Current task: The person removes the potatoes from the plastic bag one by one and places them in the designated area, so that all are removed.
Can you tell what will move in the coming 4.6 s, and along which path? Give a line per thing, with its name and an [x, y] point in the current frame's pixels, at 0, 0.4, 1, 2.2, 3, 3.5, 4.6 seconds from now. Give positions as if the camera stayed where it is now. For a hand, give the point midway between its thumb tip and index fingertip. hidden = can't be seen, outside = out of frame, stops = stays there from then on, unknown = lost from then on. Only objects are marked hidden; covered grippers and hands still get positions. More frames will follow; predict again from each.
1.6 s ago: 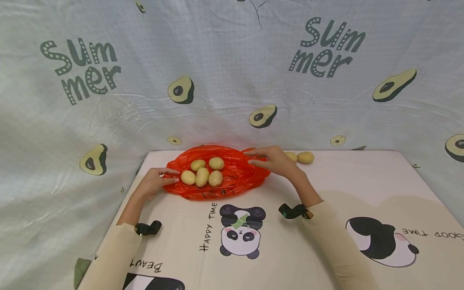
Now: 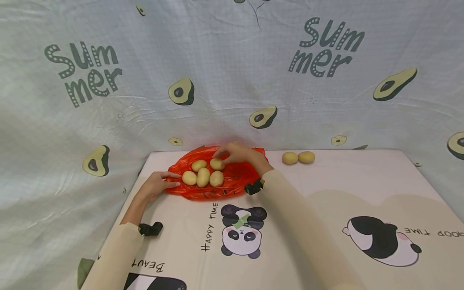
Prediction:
yellow potato: [217, 164] [217, 164] [217, 164] [229, 160] [242, 160] [248, 162] [266, 161]
right hand: [214, 163] [213, 164] [211, 166] [223, 165] [234, 164] [240, 164] [258, 163]

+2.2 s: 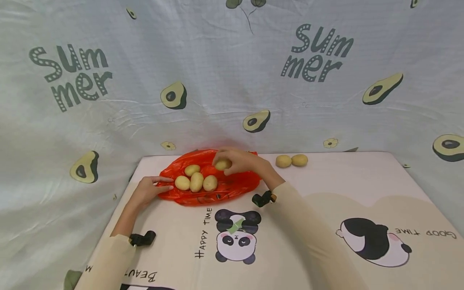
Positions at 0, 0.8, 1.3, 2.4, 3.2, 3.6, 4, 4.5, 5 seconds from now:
yellow potato: [223, 164] [236, 164] [241, 166] [259, 165] [270, 165] [278, 164] [283, 165] [289, 165] [293, 164]
right hand: [216, 169] [228, 168] [234, 168] [252, 167] [264, 166] [271, 166] [277, 166] [282, 166] [287, 165]

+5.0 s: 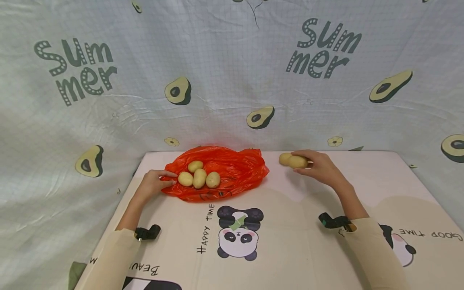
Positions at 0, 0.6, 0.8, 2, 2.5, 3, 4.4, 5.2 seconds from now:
yellow potato: [297, 162] [302, 159] [304, 159] [318, 153] [322, 154] [324, 155] [321, 159] [321, 159]
right hand: [290, 163] [296, 160] [297, 160] [312, 153] [316, 156] stops

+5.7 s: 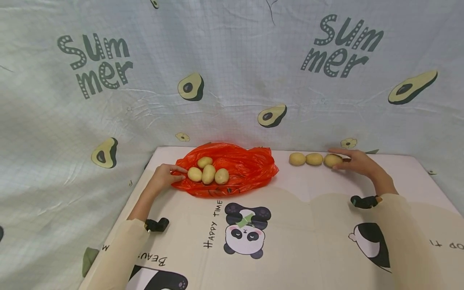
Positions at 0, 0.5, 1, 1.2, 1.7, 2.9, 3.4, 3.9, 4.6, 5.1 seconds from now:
right hand: [328, 159] [320, 154] [307, 163] [304, 165] [291, 174] [266, 177] [254, 176] [241, 172] [228, 172] [220, 172]

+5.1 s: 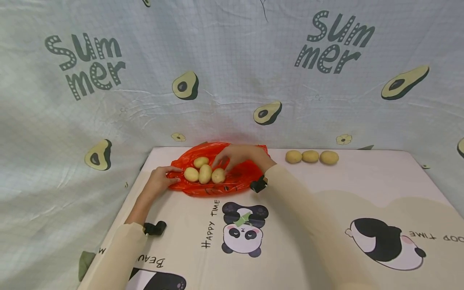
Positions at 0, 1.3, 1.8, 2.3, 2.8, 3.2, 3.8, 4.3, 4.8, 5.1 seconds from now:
yellow potato: [218, 176] [227, 169] [234, 168] [238, 167] [248, 162] [252, 163] [260, 161] [266, 160] [270, 160] [273, 160]
right hand: [216, 172] [223, 172] [228, 172] [232, 173] [238, 169] [242, 166] [251, 163] [257, 162] [262, 162] [265, 162]

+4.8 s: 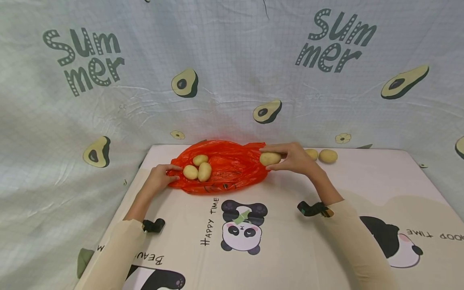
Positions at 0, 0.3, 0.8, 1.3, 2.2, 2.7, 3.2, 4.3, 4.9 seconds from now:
yellow potato: [270, 159] [273, 159] [277, 158] [280, 159] [291, 159] [294, 161] [296, 163] stops
right hand: [262, 160] [265, 161] [268, 161] [272, 162] [281, 162] [285, 163] [286, 166] [291, 165] [294, 165]

